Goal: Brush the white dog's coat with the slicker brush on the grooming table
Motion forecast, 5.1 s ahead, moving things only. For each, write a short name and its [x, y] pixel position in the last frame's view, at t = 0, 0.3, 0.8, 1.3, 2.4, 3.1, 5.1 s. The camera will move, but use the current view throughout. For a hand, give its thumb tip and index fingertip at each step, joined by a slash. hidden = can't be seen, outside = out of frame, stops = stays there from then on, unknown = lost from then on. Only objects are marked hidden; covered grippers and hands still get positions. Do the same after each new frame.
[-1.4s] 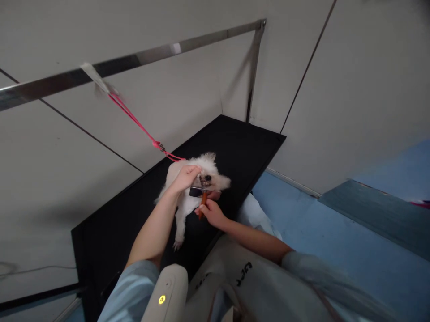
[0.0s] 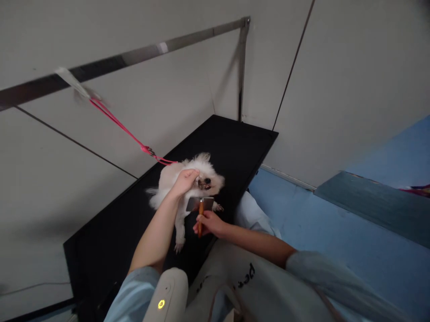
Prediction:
slicker brush with wooden handle: [201, 210] [198, 220] [200, 202] [194, 228] [204, 208] [203, 228] [207, 198]
left hand: [199, 169]/[193, 179] [197, 167]/[194, 177] [196, 165]/[195, 174] [199, 165]/[197, 174] [211, 169]/[207, 179] [210, 167]/[207, 176] [207, 158]/[204, 167]
right hand: [196, 213]/[198, 217] [193, 223]/[196, 227] [194, 218]/[195, 220] [190, 219]/[193, 225] [197, 213]/[200, 218] [201, 226]/[204, 230] [202, 205]/[203, 209]

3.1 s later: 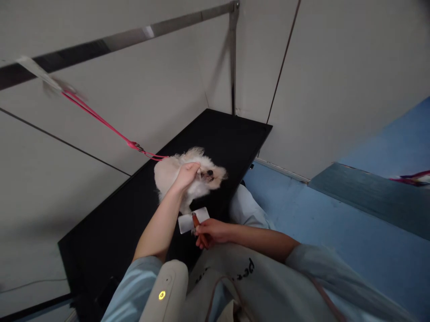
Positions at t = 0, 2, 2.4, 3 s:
slicker brush with wooden handle: [196, 224] [200, 194] [201, 186] [201, 188]
left hand: [201, 163]/[198, 172] [197, 154]/[195, 162] [196, 155]/[195, 163] [190, 154]/[192, 162]
right hand: [194, 221]/[197, 225] [195, 201]/[197, 204] stops

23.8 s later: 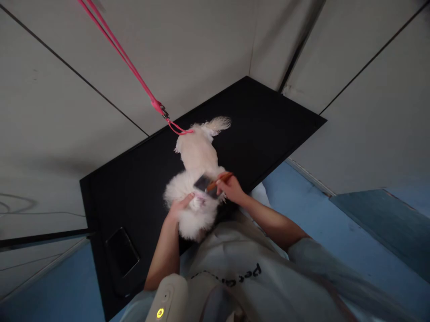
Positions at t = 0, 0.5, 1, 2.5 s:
slicker brush with wooden handle: [210, 185] [221, 169] [208, 185] [209, 187]
right hand: [217, 175]/[219, 176] [222, 165]/[224, 168] [209, 169]/[213, 170] [220, 174]/[222, 175]

